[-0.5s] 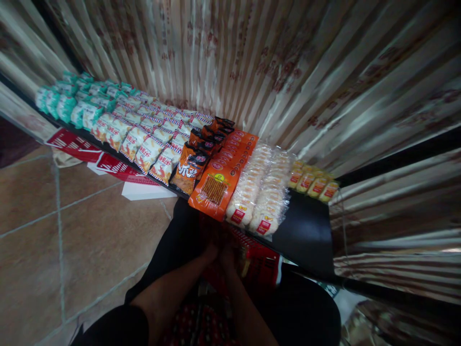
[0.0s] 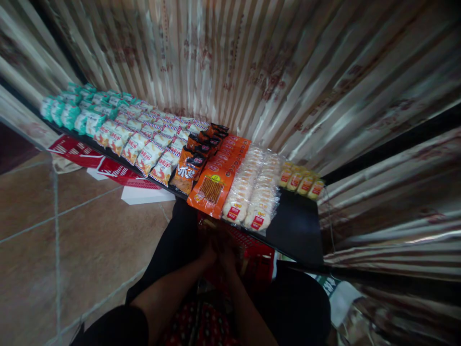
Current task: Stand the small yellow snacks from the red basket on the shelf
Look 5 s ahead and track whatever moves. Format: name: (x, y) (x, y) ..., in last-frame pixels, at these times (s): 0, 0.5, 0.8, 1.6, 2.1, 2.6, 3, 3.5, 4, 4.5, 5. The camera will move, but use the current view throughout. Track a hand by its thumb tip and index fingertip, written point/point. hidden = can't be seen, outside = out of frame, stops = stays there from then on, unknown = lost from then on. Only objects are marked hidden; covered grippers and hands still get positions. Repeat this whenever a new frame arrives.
small yellow snack packet: hidden hidden hidden (223, 253) (224, 255) (231, 260) (238, 261) (248, 264) (263, 267) (274, 267) (284, 258)
left hand: (218, 245)/(219, 237) (219, 254)/(222, 249) (220, 252)/(223, 246) unknown
right hand: (215, 244)/(214, 242) (219, 249)/(215, 248) (222, 251)/(220, 244) (227, 249)/(227, 240) (230, 253)/(232, 245) (236, 261)/(238, 258) (244, 264)/(244, 265) (253, 267)/(254, 265) (265, 273)/(269, 270) (282, 278)/(281, 270) (293, 269)/(287, 260)

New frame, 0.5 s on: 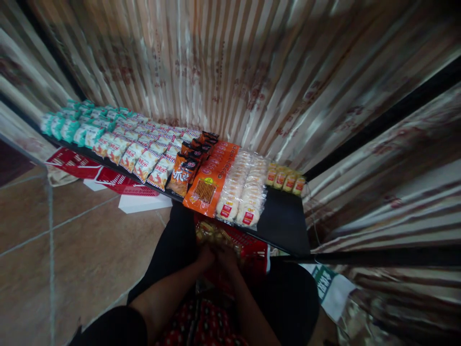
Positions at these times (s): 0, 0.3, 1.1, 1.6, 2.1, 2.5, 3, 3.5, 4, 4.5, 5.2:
small yellow snack packet: hidden hidden (219, 251) (220, 253) (227, 257) (233, 257) (242, 258) (255, 259) (264, 257) (272, 248) (279, 236)
right hand: (215, 248)/(211, 247) (219, 249)/(216, 243) (222, 246)/(223, 239) (226, 250)/(227, 243) (231, 257)/(233, 254) (238, 259)/(239, 260) (246, 259)/(247, 259) (257, 263)/(261, 261) (271, 265)/(271, 260) (280, 256)/(276, 250) (285, 243)/(282, 238)

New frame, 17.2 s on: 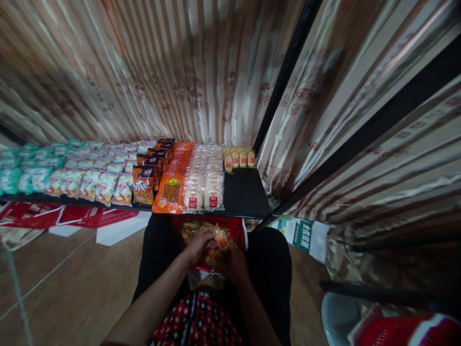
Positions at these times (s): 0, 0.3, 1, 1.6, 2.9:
small yellow snack packet: (222, 240) (224, 237) (229, 223) (239, 209) (244, 188)
left hand: (218, 234)/(217, 234) (223, 237)/(221, 231) (228, 222)/(224, 219) (233, 215)/(239, 212) (241, 195)/(245, 190)

